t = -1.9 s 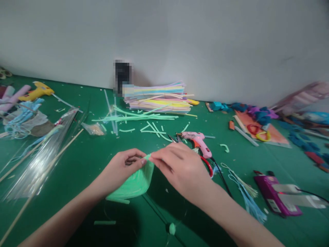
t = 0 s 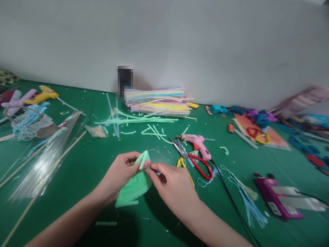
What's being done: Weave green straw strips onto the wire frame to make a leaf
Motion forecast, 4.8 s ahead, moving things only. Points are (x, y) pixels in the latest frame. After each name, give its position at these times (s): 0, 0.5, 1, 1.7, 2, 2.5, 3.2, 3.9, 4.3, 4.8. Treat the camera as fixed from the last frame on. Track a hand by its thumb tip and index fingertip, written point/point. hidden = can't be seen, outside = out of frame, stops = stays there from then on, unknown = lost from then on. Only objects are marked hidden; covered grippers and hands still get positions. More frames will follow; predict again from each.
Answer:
green woven leaf on wire frame: (135, 184) (133, 182) (134, 181) (133, 182) (134, 186) (134, 177) (136, 185) (135, 188) stops
left hand: (151, 164)/(149, 165) (150, 163)/(148, 162) (148, 158)/(146, 158) (148, 158)/(143, 164) (151, 163)/(146, 167) (149, 166)/(145, 167) (151, 173)/(147, 175) stops
right hand: (150, 170)/(149, 173) (150, 167)/(150, 168) (152, 167)/(150, 164) (156, 160)/(156, 159) (148, 178)/(149, 178) (147, 172)/(151, 172) (149, 161)/(152, 163) (151, 162)/(153, 162) (151, 163)/(153, 165) (150, 163)/(153, 165)

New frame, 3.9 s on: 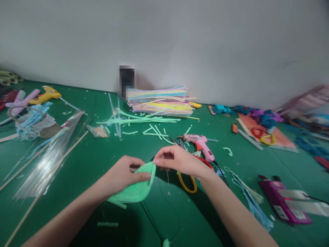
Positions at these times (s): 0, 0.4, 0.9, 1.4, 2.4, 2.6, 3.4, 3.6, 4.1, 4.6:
right hand: (152, 163)/(154, 163) (152, 164)/(155, 166) (152, 164)/(155, 166) (153, 162)/(157, 164) (160, 164)/(163, 166) (161, 164)/(165, 165) (158, 163)/(161, 165) (158, 163)/(161, 165) (160, 157)/(165, 162) (159, 159)/(160, 162)

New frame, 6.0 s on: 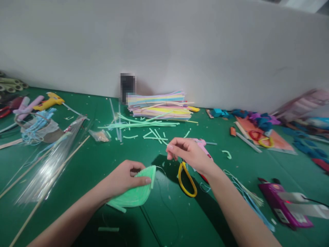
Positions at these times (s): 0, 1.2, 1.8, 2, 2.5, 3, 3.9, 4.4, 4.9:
green woven leaf on wire frame: (135, 193) (121, 153) (121, 147) (123, 148) (124, 148) (122, 148) (121, 149) stops
scissors with red and yellow handles: (189, 173) (201, 159) (221, 157) (192, 178) (168, 173) (165, 174) (160, 182) (159, 185) (158, 185)
left hand: (152, 182)/(147, 181) (113, 137)/(125, 135) (123, 140)/(126, 130) (129, 143)/(131, 131) (127, 143)/(132, 130) (125, 141)/(130, 130) (124, 140)/(128, 132) stops
right hand: (166, 147)/(169, 152) (204, 158)/(198, 149) (218, 162)/(204, 146) (179, 176)/(184, 156) (160, 183)/(167, 162) (157, 183)/(165, 161) (153, 187)/(159, 169) (151, 191)/(158, 174) (151, 192)/(156, 177)

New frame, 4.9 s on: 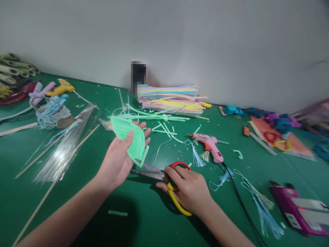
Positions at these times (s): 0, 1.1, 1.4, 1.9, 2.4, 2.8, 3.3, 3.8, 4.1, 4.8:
green woven leaf on wire frame: (132, 139) (131, 137) (131, 137) (127, 135) (127, 134) (119, 130) (112, 127) (126, 138) (129, 142) (135, 149)
scissors with red and yellow handles: (167, 178) (166, 178) (168, 178) (167, 172) (167, 173) (177, 174) (183, 169) (195, 169) stops
left hand: (135, 131)/(139, 123) (134, 130)/(138, 122) (134, 130)/(139, 122) (126, 127)/(136, 118) (126, 126)/(136, 118) (116, 121)/(125, 110) (109, 119)/(117, 107) (122, 128)/(128, 110) (131, 135)/(133, 118) (144, 145)/(129, 122)
right hand: (160, 183)/(165, 170) (162, 179)/(170, 181) (169, 178)/(170, 179) (158, 180)/(172, 171) (169, 171)/(172, 172) (161, 187)/(175, 172) (182, 177)/(189, 165) (153, 172)/(152, 167) (160, 166)/(160, 165) (168, 164)/(169, 170)

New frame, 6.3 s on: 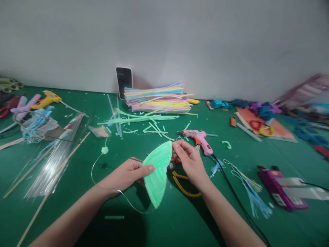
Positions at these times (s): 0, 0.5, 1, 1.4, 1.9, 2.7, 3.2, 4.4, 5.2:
green woven leaf on wire frame: (157, 172) (157, 170) (153, 172) (147, 165) (140, 152) (144, 167) (143, 169) (140, 165) (140, 165)
scissors with red and yellow handles: (177, 173) (177, 173) (177, 173) (177, 173) (173, 167) (166, 182) (163, 185) (159, 186) (161, 183)
left hand: (157, 167)/(153, 184) (153, 160)/(148, 176) (149, 158)/(140, 172) (142, 149)/(137, 163) (133, 141)/(126, 155) (141, 149)/(134, 161) (141, 148)/(131, 163) (144, 148)/(131, 158) (144, 148)/(134, 159)
right hand: (174, 143)/(172, 151) (161, 155)/(154, 154) (158, 156)/(152, 155) (169, 158)/(168, 150) (189, 181)/(178, 164) (169, 192)/(173, 175) (168, 193)/(166, 177) (165, 188)/(164, 181) (168, 178)/(167, 178)

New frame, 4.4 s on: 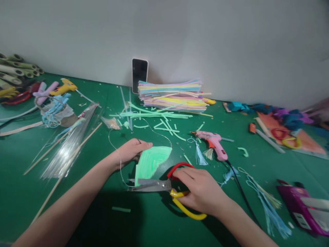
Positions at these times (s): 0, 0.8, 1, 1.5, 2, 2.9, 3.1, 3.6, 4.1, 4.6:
green woven leaf on wire frame: (150, 161) (150, 161) (150, 163) (149, 146) (147, 144) (150, 141) (152, 138) (145, 142) (145, 143) (159, 137)
scissors with red and yellow handles: (170, 185) (171, 182) (172, 184) (190, 165) (176, 160) (181, 158) stops
left hand: (156, 144)/(141, 153) (155, 144)/(145, 154) (156, 146)/(145, 155) (139, 129)/(134, 145) (130, 128)/(128, 146) unknown
right hand: (174, 188)/(173, 181) (177, 178)/(177, 178) (177, 178)/(179, 180) (179, 186)/(192, 164) (175, 170)/(173, 163) (163, 173)/(162, 178) (162, 169)/(166, 173) (169, 164)/(167, 164) (170, 158)/(169, 161) (188, 146)/(186, 150)

